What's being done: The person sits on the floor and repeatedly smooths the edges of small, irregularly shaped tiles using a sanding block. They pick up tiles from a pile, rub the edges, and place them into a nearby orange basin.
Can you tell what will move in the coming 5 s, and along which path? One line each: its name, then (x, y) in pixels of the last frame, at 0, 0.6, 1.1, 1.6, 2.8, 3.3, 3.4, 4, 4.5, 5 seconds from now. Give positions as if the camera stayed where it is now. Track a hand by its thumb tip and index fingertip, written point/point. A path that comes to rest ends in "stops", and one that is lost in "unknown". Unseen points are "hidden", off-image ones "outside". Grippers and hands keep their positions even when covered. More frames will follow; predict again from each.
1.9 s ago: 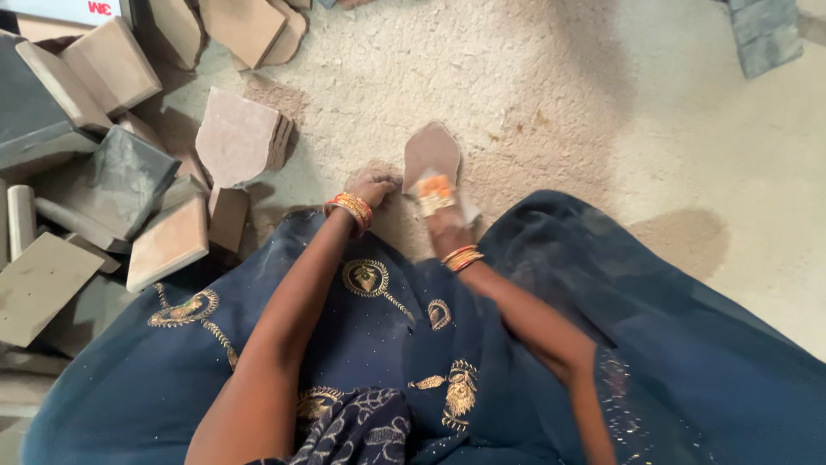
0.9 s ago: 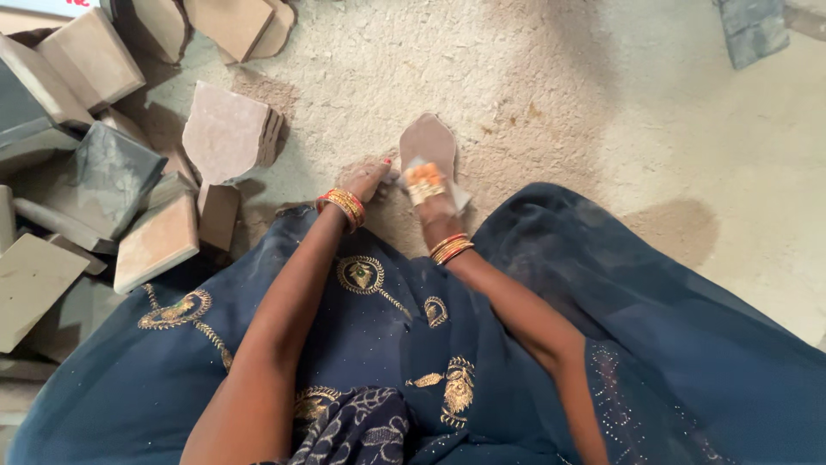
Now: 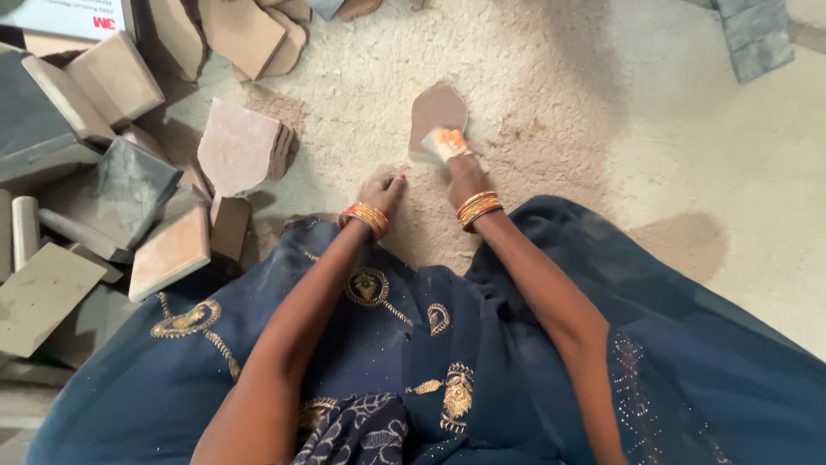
pinkish-brown shield-shaped tile: (439, 119) (436, 117) (436, 120) (432, 129) (413, 160) (410, 156) (411, 154) (406, 156) (415, 161) (416, 162)
white-grey sanding block: (445, 145) (457, 144) (459, 144) (460, 129) (450, 175) (421, 135) (432, 150) (430, 143) (433, 164) (445, 189)
left hand: (407, 174)/(403, 177) (446, 162)/(395, 122) (454, 179)/(407, 128) (444, 173)/(400, 119) (386, 154)/(406, 104) (398, 178)/(376, 143) (400, 180)/(381, 147) (391, 181)/(376, 164) (394, 173)/(382, 154) (388, 168)/(379, 157)
right hand: (458, 171)/(450, 165) (444, 156)/(441, 129) (449, 150)/(442, 118) (444, 144)/(434, 117) (441, 177)/(425, 151) (408, 148)/(404, 141) (424, 168)/(421, 165) (428, 156)/(417, 141) (427, 174)/(413, 156) (438, 198)/(422, 168)

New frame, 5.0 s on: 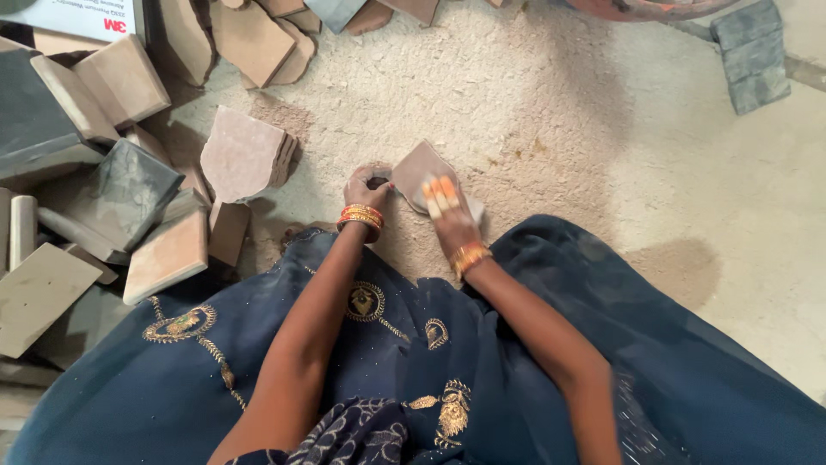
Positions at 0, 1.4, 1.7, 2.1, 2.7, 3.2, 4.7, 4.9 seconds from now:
white-grey sanding block: (449, 203) (444, 165) (434, 204) (457, 209) (443, 223) (455, 232) (413, 194) (447, 210)
left hand: (394, 179)/(386, 168) (387, 175)/(384, 145) (391, 177)/(387, 154) (395, 177)/(390, 158) (393, 177)/(389, 163) (395, 178)/(390, 167) (377, 153)/(381, 166) (390, 154)/(386, 162)
right hand: (441, 212)/(428, 181) (432, 166)/(427, 136) (424, 212)/(409, 185) (453, 217)/(436, 186) (433, 236)/(417, 213) (448, 253)/(440, 231) (400, 203)/(388, 175) (434, 225)/(421, 198)

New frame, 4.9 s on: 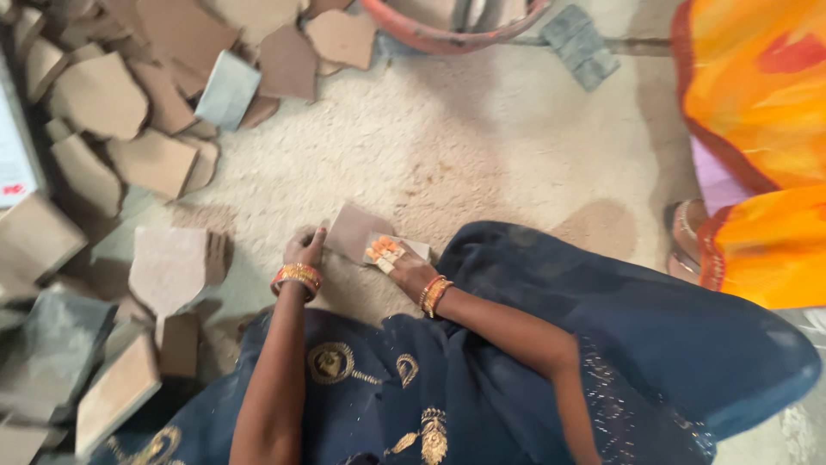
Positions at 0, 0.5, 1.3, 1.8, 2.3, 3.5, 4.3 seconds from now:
pinkish-brown shield-shaped tile: (359, 234) (357, 230) (363, 213) (365, 212) (362, 214) (365, 219) (355, 228)
white-grey sanding block: (398, 252) (375, 206) (374, 184) (382, 189) (382, 188) (381, 203) (387, 220)
left hand: (329, 220)/(329, 229) (357, 225)/(346, 222) (365, 221)/(358, 201) (368, 224)/(365, 207) (368, 227)/(366, 210) (369, 230)/(367, 212) (350, 235)/(343, 230)
right hand: (392, 270)/(370, 250) (368, 212)/(356, 200) (382, 202)/(373, 198) (384, 205)/(380, 193) (387, 204)/(385, 198) (398, 224)/(401, 208) (375, 213)/(387, 202)

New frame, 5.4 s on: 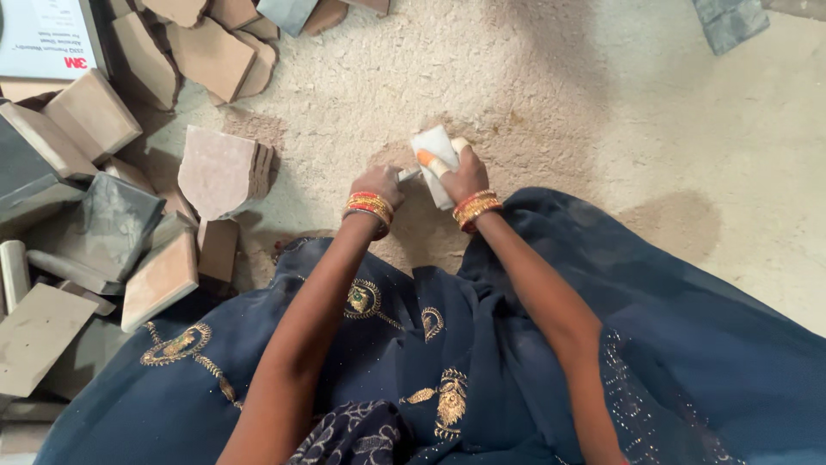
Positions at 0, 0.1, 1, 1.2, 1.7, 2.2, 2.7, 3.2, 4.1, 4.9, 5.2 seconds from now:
pinkish-brown shield-shaped tile: (408, 174) (411, 176) (409, 175) (408, 177) (405, 168) (399, 171) (396, 169) (395, 161) (397, 151) (383, 151) (387, 156)
white-grey sanding block: (438, 164) (433, 152) (437, 169) (429, 140) (456, 179) (435, 154) (437, 171) (427, 158) (415, 127) (412, 158) (413, 131)
left hand: (396, 191)/(400, 181) (398, 194)/(405, 180) (395, 190)/(403, 174) (397, 187)/(405, 173) (394, 179)/(395, 171) (396, 184)/(395, 166) (394, 178)/(394, 160) (400, 169)/(402, 156) (403, 158)/(404, 150) (387, 162)/(396, 146) (396, 164)/(396, 151)
right hand: (423, 158)/(448, 153) (421, 147)/(447, 143) (427, 164)/(453, 160) (423, 135)/(447, 121) (444, 165)/(462, 169) (422, 141)/(437, 145) (435, 151)/(436, 156) (421, 138)/(422, 144) (402, 120)/(435, 117) (400, 141)/(409, 153) (395, 114)/(410, 125)

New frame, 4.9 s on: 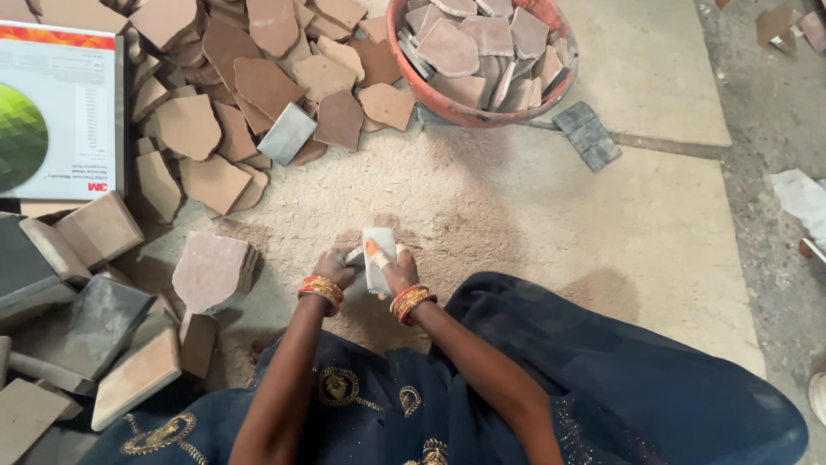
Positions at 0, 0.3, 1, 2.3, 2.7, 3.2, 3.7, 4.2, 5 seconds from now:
pinkish-brown shield-shaped tile: (352, 257) (356, 261) (354, 265) (342, 273) (340, 274) (338, 277) (334, 275) (347, 271) (336, 283)
white-grey sanding block: (379, 260) (379, 238) (403, 249) (373, 258) (371, 271) (368, 269) (366, 277) (411, 240) (374, 276)
left hand: (357, 266)/(364, 252) (364, 267)/(364, 257) (355, 274)/(360, 261) (349, 285)/(346, 271) (348, 287)/(345, 272) (344, 288)/(343, 274) (339, 281)/(340, 273) (350, 276)/(345, 266) (326, 289)/(314, 285)
right hand: (369, 245)/(377, 256) (364, 224)/(376, 234) (391, 236)/(400, 243) (359, 250)/(377, 249) (365, 265)/(382, 262) (359, 264)/(381, 263) (356, 267)/(374, 263) (403, 227)/(408, 227) (365, 261)/(373, 264)

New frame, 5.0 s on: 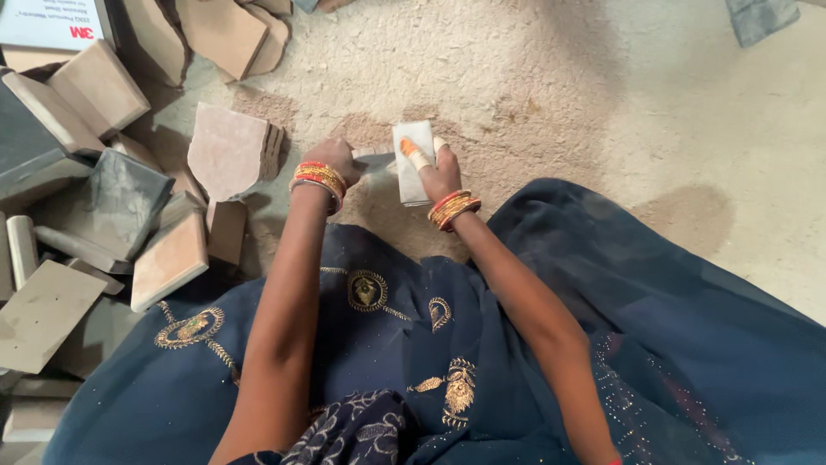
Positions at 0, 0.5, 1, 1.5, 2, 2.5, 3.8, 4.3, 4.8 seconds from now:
pinkish-brown shield-shaped tile: (372, 163) (365, 157) (369, 157) (386, 152) (352, 147) (342, 96) (184, 138) (209, 134) (173, 88)
white-grey sanding block: (414, 161) (400, 165) (401, 155) (430, 154) (458, 137) (483, 127) (478, 127) (487, 123) (490, 121)
left hand: (361, 170)/(348, 163) (367, 172)/(359, 156) (378, 170)/(364, 161) (383, 164)/(369, 156) (354, 140)/(350, 134) (304, 78)/(309, 76) (159, 145)/(156, 153) (191, 135)/(175, 150) (184, 83)/(158, 84)
right hand: (405, 144)/(415, 146) (400, 152)/(412, 152) (396, 145)/(421, 141) (418, 145)/(439, 149) (440, 143)/(459, 135) (473, 134)/(482, 127) (467, 132)/(473, 125) (475, 126)/(480, 123) (479, 127)/(485, 123)

